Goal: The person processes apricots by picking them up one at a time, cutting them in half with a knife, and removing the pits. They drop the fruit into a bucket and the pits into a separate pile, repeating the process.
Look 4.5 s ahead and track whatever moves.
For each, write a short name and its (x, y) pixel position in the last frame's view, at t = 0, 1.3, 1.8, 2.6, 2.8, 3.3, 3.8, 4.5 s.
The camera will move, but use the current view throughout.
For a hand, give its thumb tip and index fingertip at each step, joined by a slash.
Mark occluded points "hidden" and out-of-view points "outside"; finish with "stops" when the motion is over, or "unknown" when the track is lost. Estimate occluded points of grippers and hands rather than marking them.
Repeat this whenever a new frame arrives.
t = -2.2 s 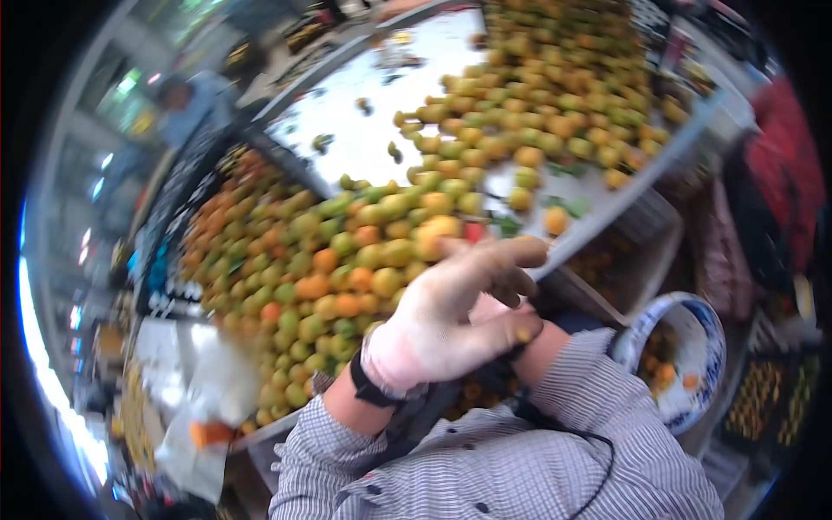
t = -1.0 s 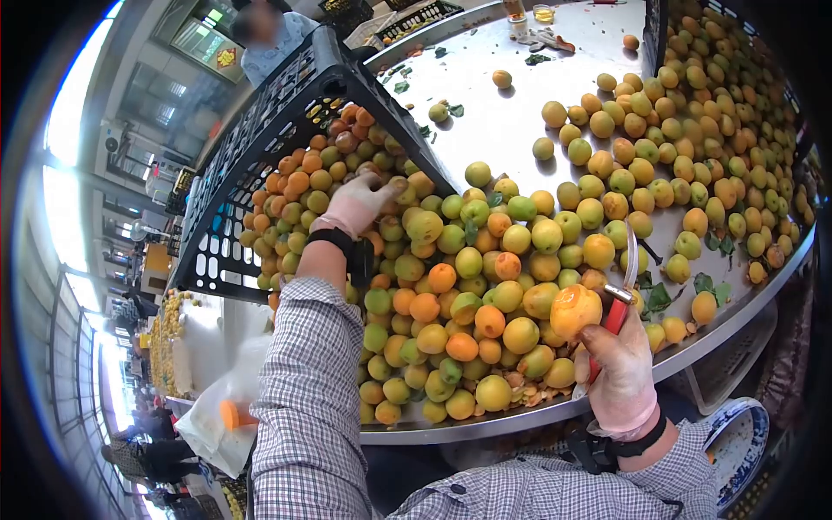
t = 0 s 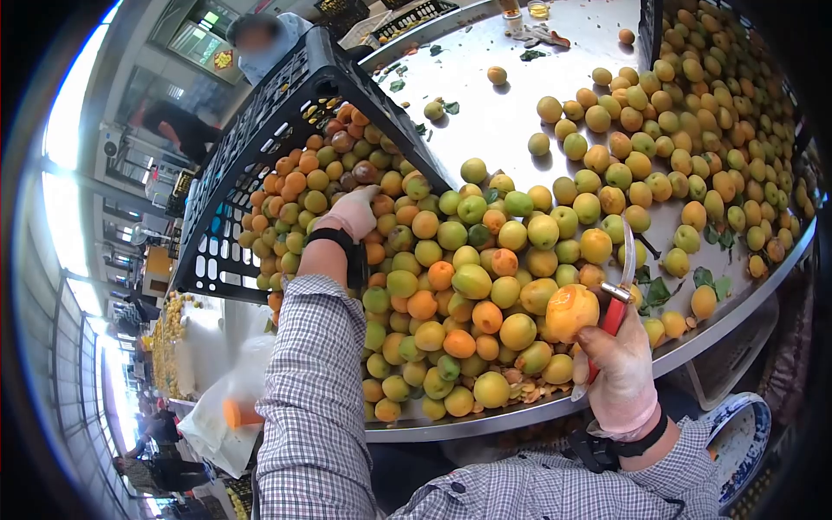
red-handled curved knife: (618, 296) (606, 319) (592, 311) (552, 326) (560, 343) (482, 459) (477, 461) (492, 465)
blemished yellow-orange apricot: (571, 312) (562, 344) (547, 332) (530, 351) (512, 380) (488, 502) stops
large yellow apricot: hidden hidden hidden (391, 303) (431, 374) (444, 448) (432, 466) (450, 456)
left hand: (368, 216)/(378, 190) (343, 268)/(328, 254) (361, 212)/(372, 182) (374, 319)/(388, 294) (401, 389)/(429, 366) (429, 468)/(455, 428) (423, 487)/(447, 446) (465, 484)/(449, 427)
right hand: (585, 331)/(587, 297) (573, 354)/(578, 317) (553, 351)/(565, 310) (528, 361)/(555, 316) (542, 358)/(557, 329) (472, 478)/(490, 460) (467, 476)/(488, 466) (490, 478)/(505, 469)

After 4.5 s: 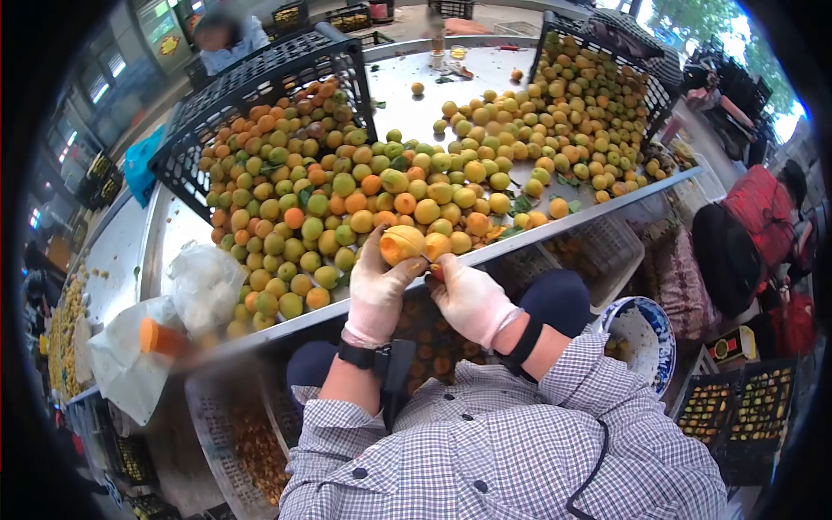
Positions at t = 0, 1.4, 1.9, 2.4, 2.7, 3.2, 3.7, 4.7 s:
red-handled curved knife: (432, 266) hidden hidden hidden (483, 308) (480, 304) (483, 306) (479, 295)
large yellow apricot: (402, 246) hidden hidden hidden (471, 278) (455, 280) (450, 281) (449, 268)

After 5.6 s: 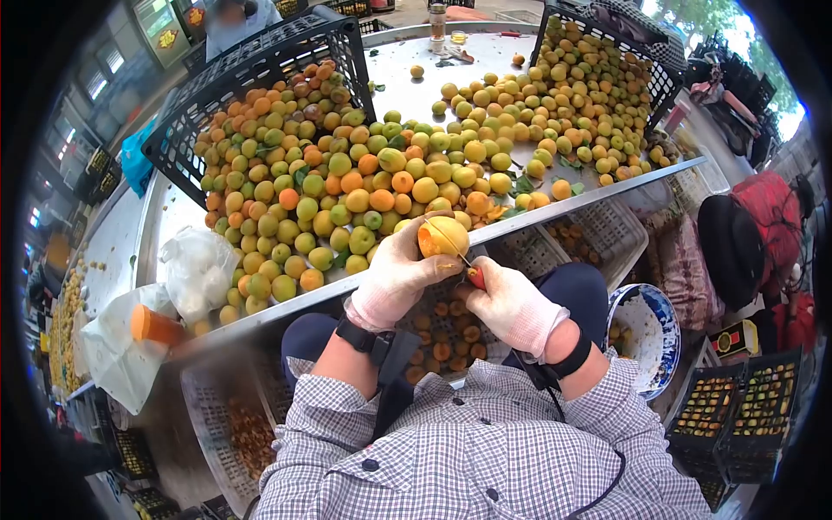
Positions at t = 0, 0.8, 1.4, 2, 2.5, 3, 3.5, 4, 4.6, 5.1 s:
red-handled curved knife: (471, 269) (477, 265) (469, 264) (475, 260) (473, 261) (469, 264) (498, 246) (459, 210) (477, 212) (506, 232)
large yellow apricot: (443, 239) (446, 236) (442, 227) (453, 233) (452, 229) (446, 225) (413, 210) (439, 223) (456, 254) (493, 239)
left hand: (455, 262)/(448, 217) (476, 264)/(446, 205) (453, 236)/(444, 201) (468, 248)/(452, 209) (461, 241)/(462, 224) (452, 230)/(456, 213) (417, 218)/(415, 202) (430, 215)/(446, 220) (454, 262)/(444, 221) (426, 213)/(448, 221)
right hand: (460, 290)/(473, 283) (467, 284)/(471, 276) (460, 285)/(467, 275) (469, 281)/(474, 272) (468, 282)/(474, 273) (465, 284)/(471, 276) (482, 260)/(486, 259) (446, 222)/(458, 224) (461, 224)/(469, 235) (482, 246)/(490, 231)

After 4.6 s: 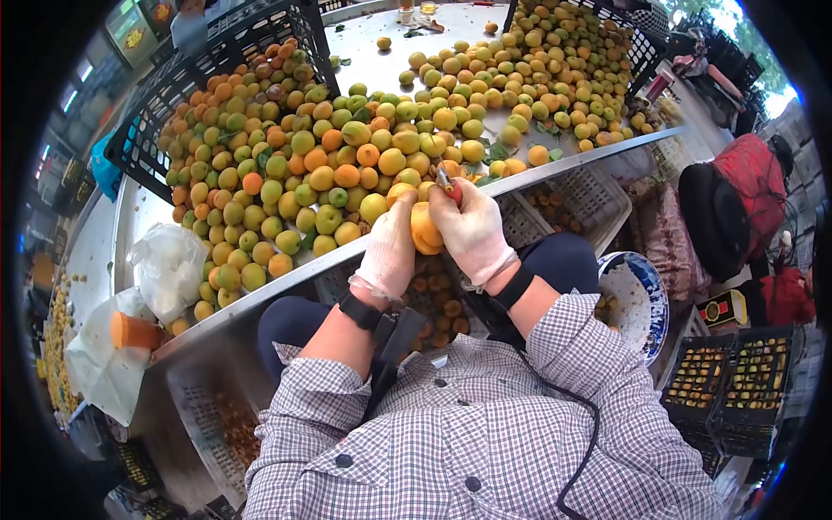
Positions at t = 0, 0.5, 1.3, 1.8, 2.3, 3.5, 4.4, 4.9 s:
red-handled curved knife: (445, 181) (476, 201) (580, 206) (656, 239) (664, 219) (480, 74) (461, 107) (461, 112)
large yellow apricot: (425, 227) (463, 209) (546, 219) (636, 233) (645, 216) (392, 173) (388, 186) (390, 188)
left hand: (424, 236)/(411, 193) (390, 185)/(414, 192) (538, 207)/(535, 202) (618, 228)/(618, 225) (602, 173)/(594, 176) (408, 188)/(396, 143) (348, 152)/(384, 157) (350, 152)/(386, 161)
right hand: (427, 195)/(438, 206) (451, 217)/(460, 200) (575, 212)/(543, 201) (658, 241)/(638, 218) (665, 219)/(645, 203) (458, 76)/(448, 93) (436, 97)/(441, 126) (436, 101)/(439, 125)

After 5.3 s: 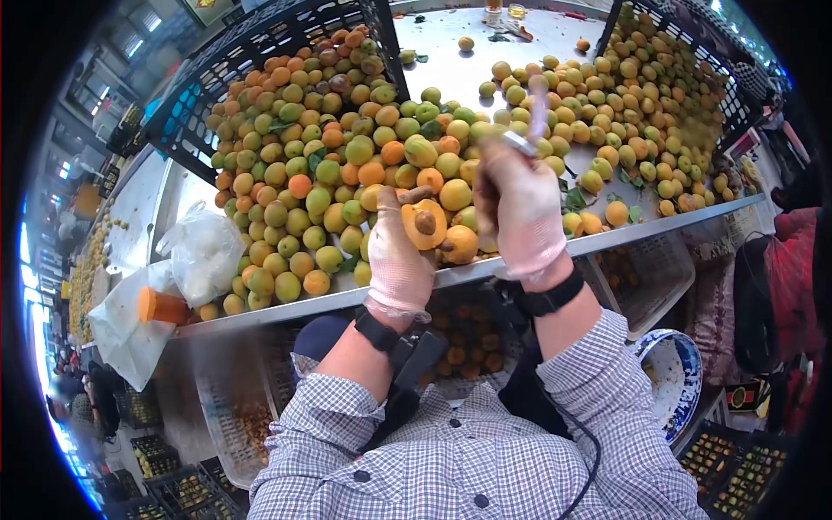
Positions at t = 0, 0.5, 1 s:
red-handled curved knife: (523, 143) (443, 214) (464, 231)
left hand: (395, 192)/(429, 191) (398, 198)/(434, 200) (412, 231)/(410, 244)
right hand: (487, 147)/(490, 179) (435, 226)/(447, 215) (472, 254)/(460, 218)

